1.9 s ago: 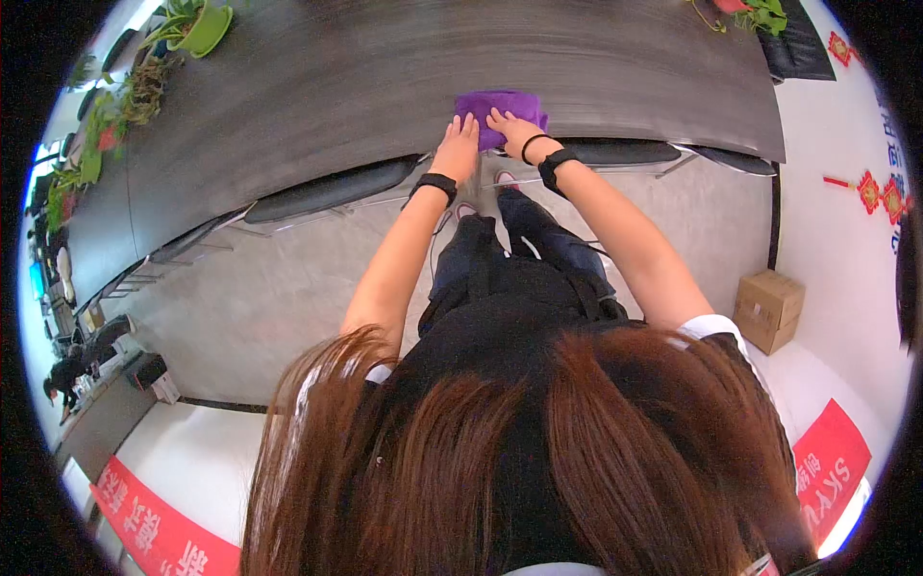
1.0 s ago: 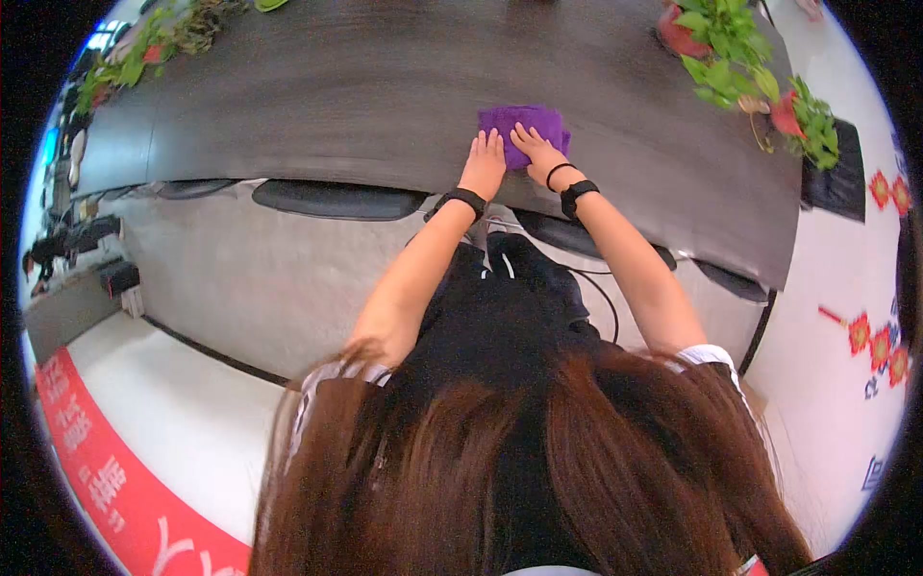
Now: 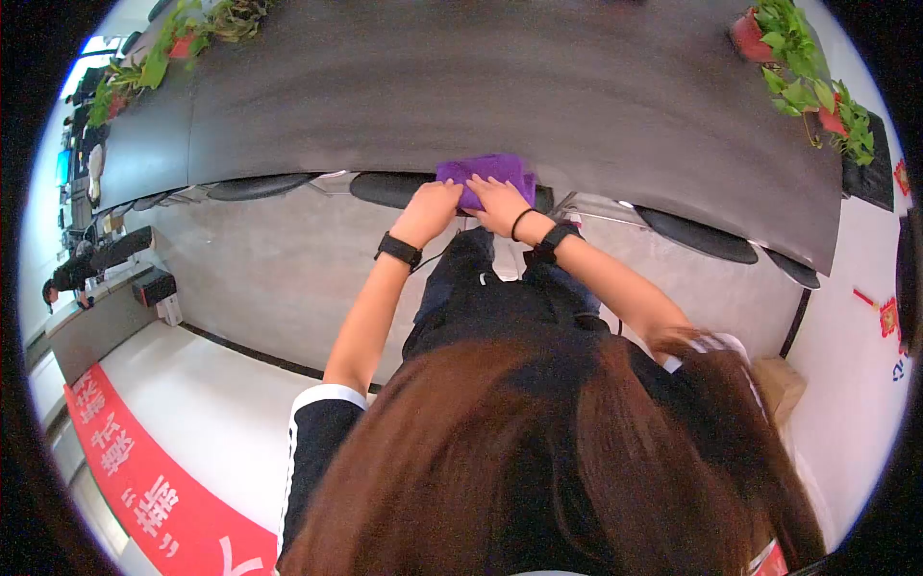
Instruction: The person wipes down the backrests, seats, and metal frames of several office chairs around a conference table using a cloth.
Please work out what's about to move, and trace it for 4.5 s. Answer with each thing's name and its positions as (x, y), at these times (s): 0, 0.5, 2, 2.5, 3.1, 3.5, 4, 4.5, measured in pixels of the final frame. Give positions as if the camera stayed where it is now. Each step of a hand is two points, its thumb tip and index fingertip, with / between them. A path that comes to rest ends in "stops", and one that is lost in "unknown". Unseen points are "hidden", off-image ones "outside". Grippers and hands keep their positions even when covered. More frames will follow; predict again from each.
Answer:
purple cloth: (486, 179) (435, 191) (453, 195) (448, 204) (432, 287) (435, 264) (381, 200) (411, 215)
black chair with chrome frame: (440, 193) (440, 193) (462, 186) (463, 190) (454, 262) (456, 234) (457, 203) (457, 203)
left hand: (448, 206)/(460, 186) (413, 226)/(419, 189) (415, 204)/(420, 187) (413, 214)/(416, 202) (406, 301)/(415, 277) (411, 272)/(415, 256) (363, 215)/(363, 186) (393, 243)/(398, 216)
right hand: (468, 212)/(469, 180) (443, 222)/(425, 187) (439, 199)/(432, 182) (447, 213)/(436, 193) (438, 304)/(429, 280) (441, 272)/(430, 249) (400, 212)/(374, 186) (422, 234)/(403, 218)

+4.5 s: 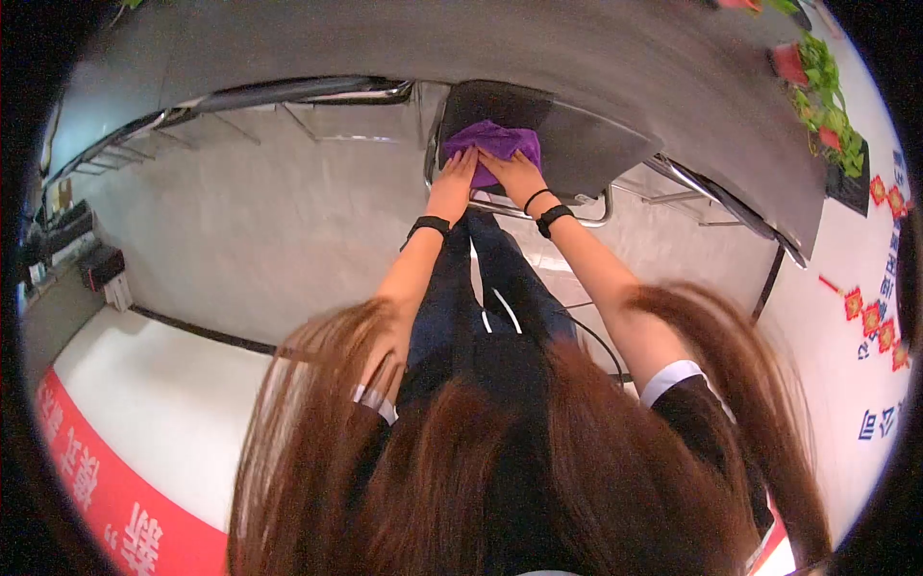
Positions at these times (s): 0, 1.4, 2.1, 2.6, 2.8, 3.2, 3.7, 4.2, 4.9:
purple cloth: (492, 148) (477, 101) (651, 147) (593, 180) (571, 182) (539, 150) (515, 145) (445, 141) (426, 171)
left hand: (461, 181)/(475, 147) (458, 150)/(458, 106) (643, 178)/(660, 160) (587, 194)/(605, 190) (556, 190)/(584, 184) (532, 175)/(565, 154) (509, 186)/(511, 150) (454, 182)/(440, 154) (415, 186)/(417, 165)
right hand: (502, 172)/(480, 150) (467, 111)/(448, 80) (649, 169)/(676, 142) (580, 202)/(609, 186) (560, 198)/(586, 182) (533, 170)/(559, 144) (529, 162)/(505, 133) (454, 155)/(430, 143) (436, 179)/(415, 160)

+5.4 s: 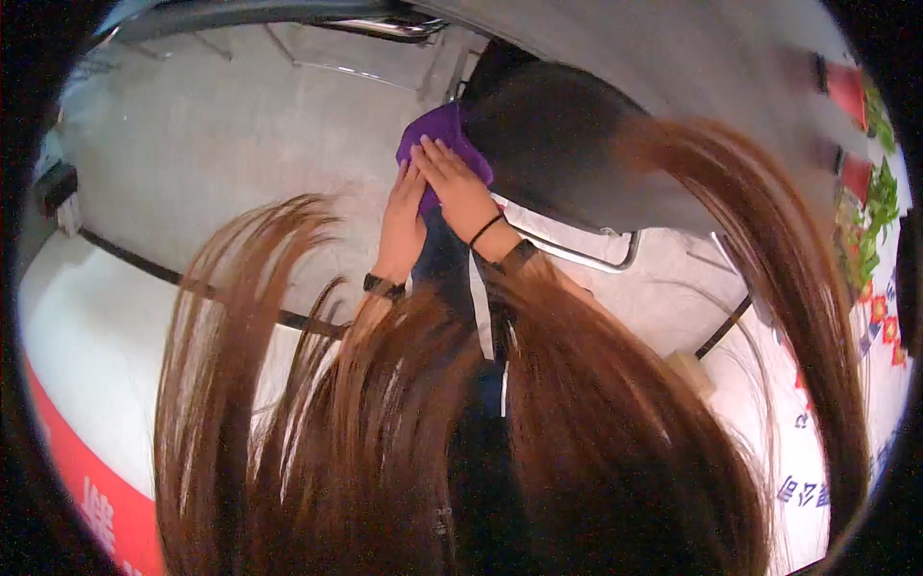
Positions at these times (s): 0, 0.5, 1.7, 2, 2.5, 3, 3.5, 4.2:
purple cloth: (443, 151) (477, 190) (669, 211) (616, 221) (584, 229) (506, 196) (557, 121) (599, 140)
left hand: (413, 206)/(426, 161) (475, 244)/(474, 197) (646, 227)/(673, 218) (576, 235)/(610, 227) (538, 248)/(575, 240) (476, 221)/(503, 193) (492, 154)/(529, 121) (553, 184)/(579, 150)
right hand: (443, 184)/(415, 147) (482, 220)/(473, 181) (662, 219)/(679, 207) (600, 240)/(619, 215) (573, 267)/(589, 234) (516, 224)/(507, 192) (552, 150)/(533, 111) (596, 179)/(581, 139)

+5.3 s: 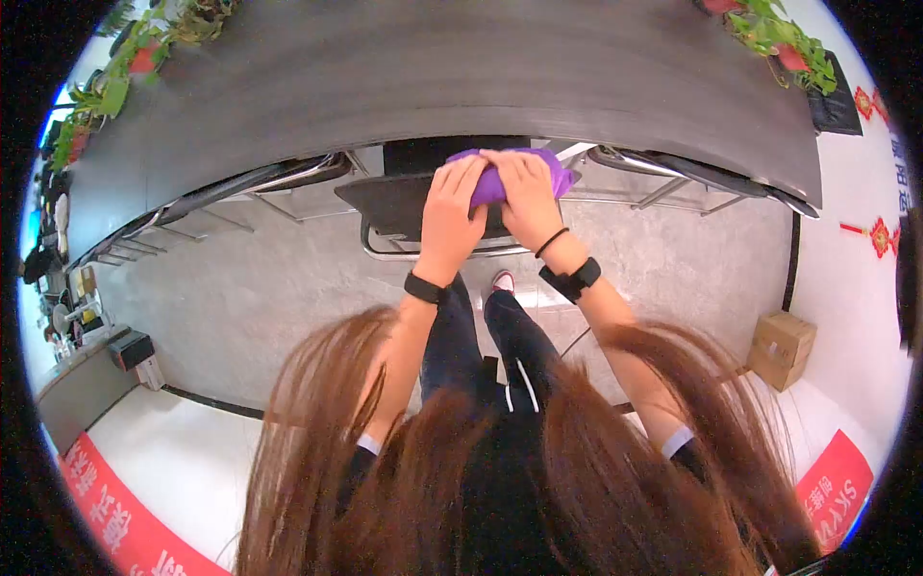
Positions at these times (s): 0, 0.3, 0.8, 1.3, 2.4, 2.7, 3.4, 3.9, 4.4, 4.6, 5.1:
purple cloth: (508, 174) (521, 262) (513, 309) (464, 286) (470, 281) (473, 274) (475, 186) (465, 158) (423, 32) (449, 70) (426, 107)
black chair with chrome frame: (454, 197) (468, 243) (469, 285) (464, 288) (446, 260) (450, 254) (463, 183) (458, 165) (450, 163) stops
left hand: (482, 201)/(485, 159) (487, 298)/(494, 258) (480, 341)/(493, 309) (433, 325)/(450, 297) (445, 303)/(458, 270) (442, 300)/(458, 269) (448, 212)/(461, 180) (429, 186)/(449, 148) (411, 45)/(440, 9) (409, 106)/(429, 77) (395, 146)/(413, 117)
right hand: (509, 192)/(489, 153) (515, 284)/(499, 247) (512, 318)/(490, 291) (470, 309)/(438, 284) (473, 305)/(460, 263) (480, 298)/(464, 263) (485, 202)/(470, 183) (474, 181)/(461, 150) (461, 47)/(440, 23) (456, 95)/(438, 77) (445, 142)/(422, 116)

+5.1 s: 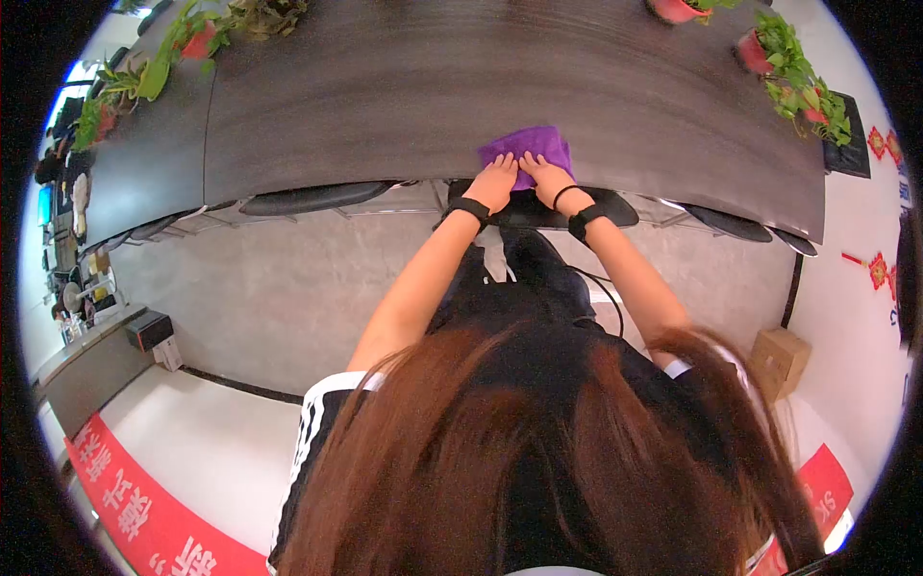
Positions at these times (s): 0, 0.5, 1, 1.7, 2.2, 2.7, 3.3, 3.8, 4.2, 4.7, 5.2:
purple cloth: (526, 154) (520, 161) (518, 156) (507, 106) (461, 135) (341, 178) (308, 193) (267, 195) (275, 190) (323, 184) (320, 188)
left hand: (500, 185)/(515, 161) (501, 194)/(505, 166) (505, 192)/(506, 165) (491, 141)/(490, 112) (432, 167)/(446, 146) (313, 205)/(322, 184) (299, 224)/(292, 196) (255, 222)/(251, 197) (262, 219)/(262, 195) (311, 206)/(318, 191) (300, 208)/(306, 195)
right hand: (539, 186)/(520, 160) (520, 196)/(511, 166) (520, 187)/(515, 168) (513, 142)/(494, 110) (462, 167)/(455, 144) (336, 204)/(329, 183) (314, 219)/(301, 193) (270, 224)/(259, 192) (278, 213)/(269, 192) (322, 201)/(320, 191) (320, 196)/(320, 190)

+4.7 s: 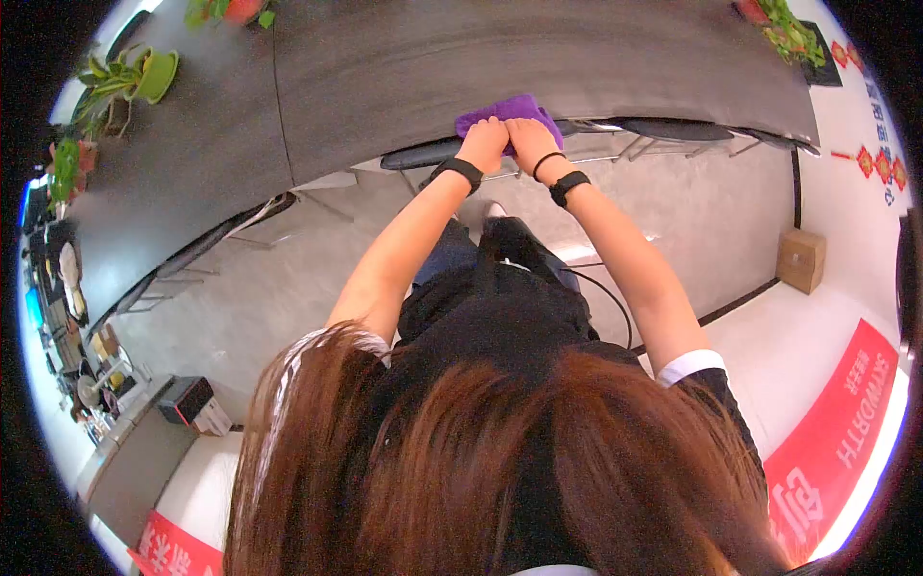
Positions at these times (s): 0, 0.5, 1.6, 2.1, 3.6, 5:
purple cloth: (509, 122) (504, 127) (523, 221) (527, 240) (516, 228) (444, 185)
black chair with chrome frame: (476, 145) (478, 145) (489, 213) (494, 227) (478, 224) (464, 171)
left hand: (491, 149)/(497, 132) (483, 150)/(490, 135) (505, 242)/(508, 231) (508, 262)/(512, 248) (511, 246)/(512, 240) (440, 207)/(432, 207)
right hand: (513, 140)/(507, 130) (501, 137)/(497, 132) (529, 236)/(518, 226) (533, 257)/(523, 242) (530, 242)/(522, 232) (461, 200)/(448, 200)

